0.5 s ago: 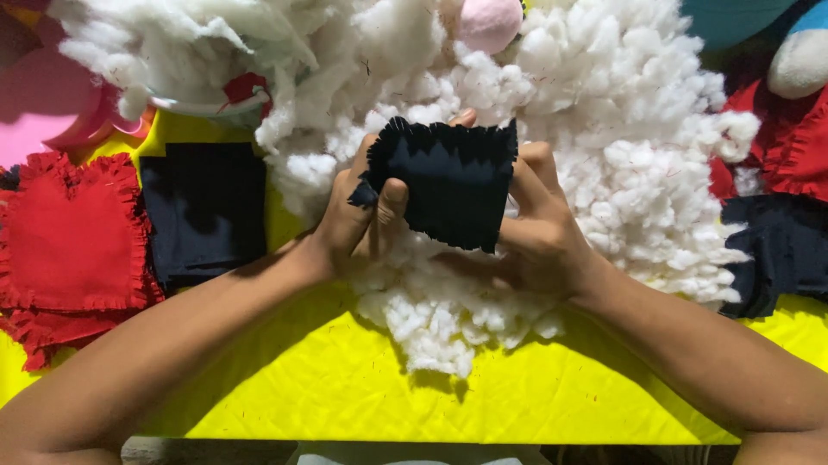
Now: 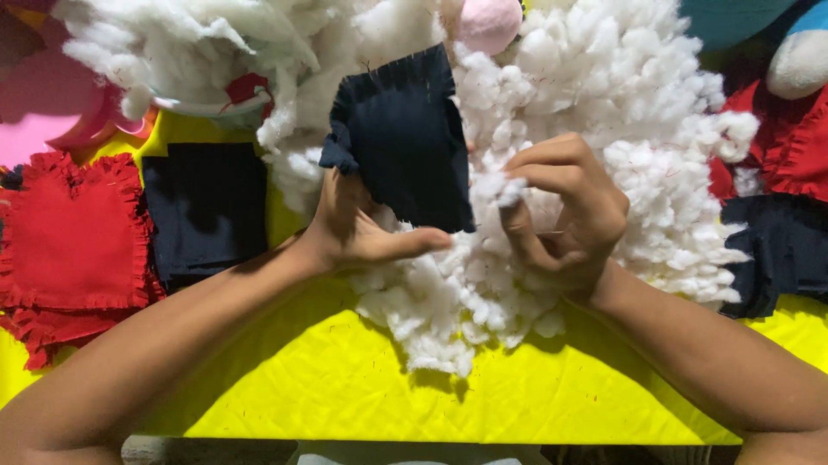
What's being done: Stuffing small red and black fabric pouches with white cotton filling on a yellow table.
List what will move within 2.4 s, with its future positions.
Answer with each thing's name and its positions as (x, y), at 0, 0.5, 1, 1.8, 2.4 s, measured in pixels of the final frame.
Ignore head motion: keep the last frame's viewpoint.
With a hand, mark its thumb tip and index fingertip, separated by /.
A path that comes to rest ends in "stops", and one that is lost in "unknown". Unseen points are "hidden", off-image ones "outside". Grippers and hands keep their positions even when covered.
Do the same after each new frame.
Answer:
black fringed fabric pouch: (405, 142) (406, 165) (417, 179) (441, 198) (452, 207)
small white cotton tuft: (497, 190) (471, 207) (490, 211) (508, 227) hidden
left hand: (450, 237)/(422, 140) (429, 207)/(396, 206) (450, 237)/(409, 196) (464, 294)/(437, 189) (455, 248)/(430, 174)
right hand: (509, 194)/(509, 180) (464, 208)/(467, 194) (485, 211)/(487, 204) (500, 237)/(511, 215) (485, 227)/(528, 200)

